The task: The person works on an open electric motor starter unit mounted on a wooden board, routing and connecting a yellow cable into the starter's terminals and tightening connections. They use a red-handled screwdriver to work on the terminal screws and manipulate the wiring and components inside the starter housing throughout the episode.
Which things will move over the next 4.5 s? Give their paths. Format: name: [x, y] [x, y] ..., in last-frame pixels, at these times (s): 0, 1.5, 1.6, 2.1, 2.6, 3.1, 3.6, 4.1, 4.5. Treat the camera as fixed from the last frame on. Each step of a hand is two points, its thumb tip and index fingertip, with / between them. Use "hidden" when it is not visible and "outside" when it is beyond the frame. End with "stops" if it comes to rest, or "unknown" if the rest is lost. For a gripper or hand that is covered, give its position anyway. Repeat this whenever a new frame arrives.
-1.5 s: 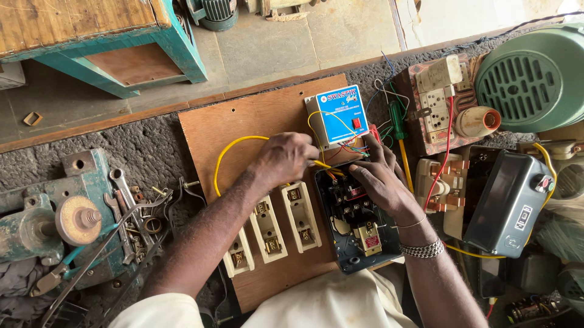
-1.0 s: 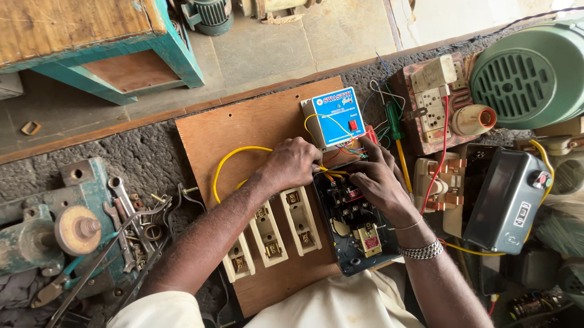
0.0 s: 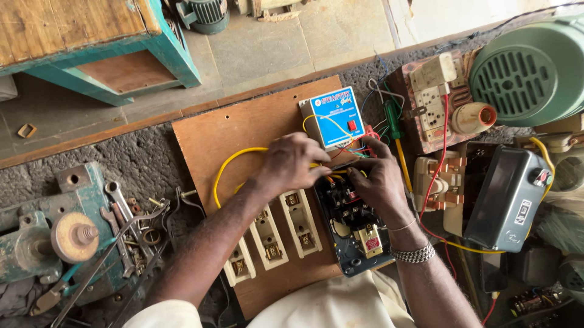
long yellow cable: [255, 149] [265, 146] [266, 145] [241, 152] [244, 159] [272, 154] [262, 152] [258, 154] [263, 150]
left hand: [329, 174]/[326, 164] [345, 165]/[344, 168] [345, 166]/[342, 169] [311, 149]/[309, 145] [291, 155]/[300, 154] [349, 165]/[350, 162] [345, 162]/[344, 161] [343, 159]/[342, 158] [345, 154]/[344, 155]
right hand: [351, 172]/[349, 162] [376, 156]/[365, 141] [372, 158]/[361, 150] [353, 172]/[351, 161] [364, 164]/[365, 164] [359, 164]/[362, 164] [329, 198]/[344, 175] [330, 198]/[347, 174] [342, 192]/[355, 167]

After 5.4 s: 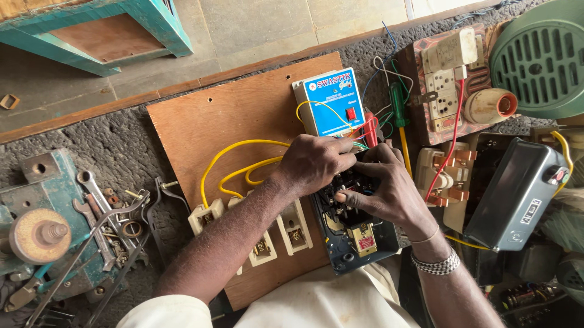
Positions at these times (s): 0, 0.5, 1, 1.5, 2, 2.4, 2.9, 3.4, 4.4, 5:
long yellow cable: [257, 140] [251, 141] [242, 145] [234, 151] [230, 151] [228, 148] [234, 150] [244, 148] [259, 138] [261, 139]
left hand: [341, 161]/[342, 161] [338, 159]/[342, 158] [333, 158]/[334, 160] [328, 160]/[325, 165] [325, 163]/[326, 164] [324, 162]/[321, 166] [328, 167]/[325, 166] [342, 166]/[340, 172] [355, 152]/[350, 154] [355, 158]/[350, 161]
right hand: [339, 203]/[350, 170] [348, 187]/[346, 164] [341, 178]/[341, 168] [333, 181]/[336, 175] [329, 191]/[324, 180] [307, 230]/[323, 190] [325, 244]/[347, 196] [371, 205]/[377, 181] [380, 211]/[383, 195] [381, 209]/[383, 195]

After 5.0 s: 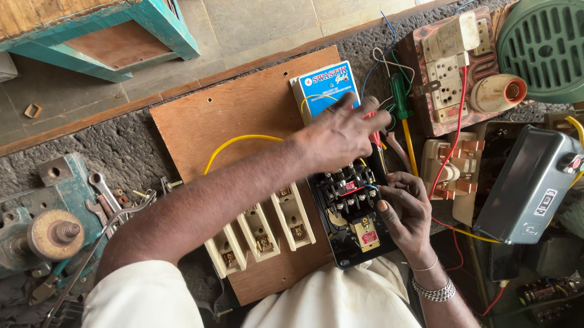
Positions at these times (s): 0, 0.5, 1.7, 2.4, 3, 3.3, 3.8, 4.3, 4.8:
long yellow cable: [255, 137] [253, 135] [252, 138] [255, 139] [260, 139] [252, 139] [259, 139] [268, 140] [272, 141]
left hand: [350, 152]/[346, 155] [340, 163]/[342, 159] [341, 158]/[350, 151] [338, 160]/[350, 161] [354, 161]/[361, 144] [355, 164]/[364, 145] [361, 157]/[364, 152] [372, 155]/[370, 143] [376, 154]/[369, 143]
right hand: [377, 203]/[380, 189] [376, 202]/[378, 188] [373, 205]/[377, 192] [375, 205]/[379, 191] [379, 206]/[383, 194] [383, 206]/[387, 194] [410, 204]/[409, 191] [402, 166]/[409, 149] [402, 165]/[413, 138]

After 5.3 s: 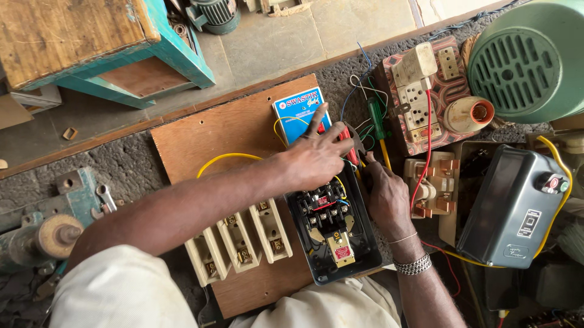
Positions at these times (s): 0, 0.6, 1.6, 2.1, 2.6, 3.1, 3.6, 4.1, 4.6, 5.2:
long yellow cable: [239, 154] [238, 153] [229, 153] [230, 154] [232, 154] [231, 154] [230, 153] [233, 154] [224, 162] [224, 162]
red-handled screwdriver: [352, 155] [448, 161] [359, 181] [348, 192] [341, 177] [351, 184] [356, 176] [364, 137] [349, 158] [349, 158]
left hand: [320, 170]/[318, 173] [304, 172]/[301, 176] [289, 163]/[291, 164] [287, 166]/[287, 169] [288, 169]/[290, 171] [289, 170]/[284, 176] [289, 171]/[283, 177] [296, 170]/[292, 180] [259, 141]/[256, 134] [264, 143]/[267, 138]
right hand: [364, 177]/[367, 154] [378, 171]/[404, 146] [301, 173]/[308, 165] [295, 201]/[284, 181] [275, 191]/[284, 168] [317, 196]/[306, 180] [343, 182]/[312, 183] [339, 131]/[342, 119] [318, 168]/[314, 157] [350, 112]/[349, 98]

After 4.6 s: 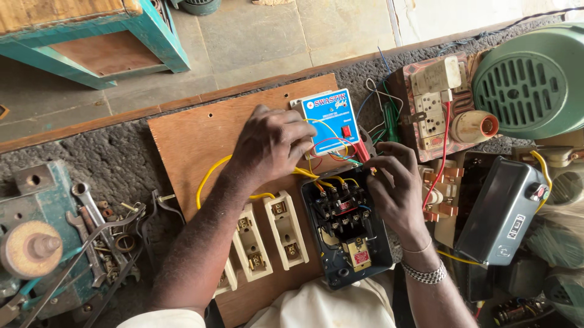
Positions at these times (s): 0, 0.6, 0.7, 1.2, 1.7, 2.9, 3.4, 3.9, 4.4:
thin blue wire: [381, 80] [381, 80] [373, 89] [427, 40] [375, 208] [411, 203] [402, 199] [395, 204] [436, 162]
left hand: [312, 146]/[310, 138] [319, 148]/[324, 143] [321, 157]/[323, 153] [337, 155]/[337, 149] outside outside outside outside [401, 223]/[403, 216]
right hand: [371, 177]/[369, 165] [407, 121]/[410, 108] [388, 108]/[395, 96] [441, 112]/[462, 85] [466, 310]/[469, 302] outside outside/[570, 326] outside/[551, 322] [537, 275]/[522, 261]

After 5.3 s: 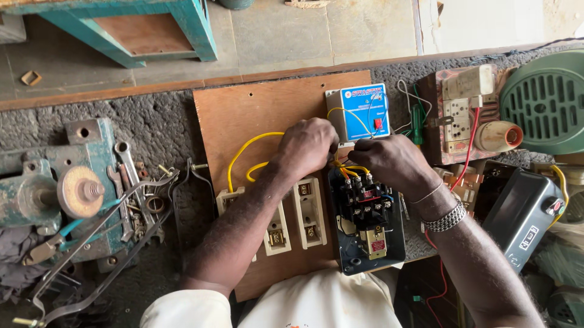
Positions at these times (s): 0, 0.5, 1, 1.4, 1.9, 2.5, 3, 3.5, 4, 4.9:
thin blue wire: [351, 142] [364, 115] [374, 110] [352, 93] [352, 110] [340, 133] [346, 142] [357, 108] [374, 170] [398, 162]
left hand: [325, 145]/[331, 143] [321, 149]/[327, 146] [325, 148]/[326, 143] [322, 134]/[320, 133] [325, 129]/[325, 131] [331, 134]/[325, 133] [339, 141]/[329, 130] [337, 149]/[321, 138] [330, 141]/[319, 134] [398, 154]/[396, 150]
right hand: [365, 161]/[351, 158] [355, 161]/[345, 165] [368, 163]/[354, 156] [358, 158]/[347, 151] [345, 151]/[341, 153] [348, 160]/[339, 160] [362, 160]/[343, 162] [360, 176]/[366, 169] [414, 174]/[420, 167] [405, 158]/[411, 156]

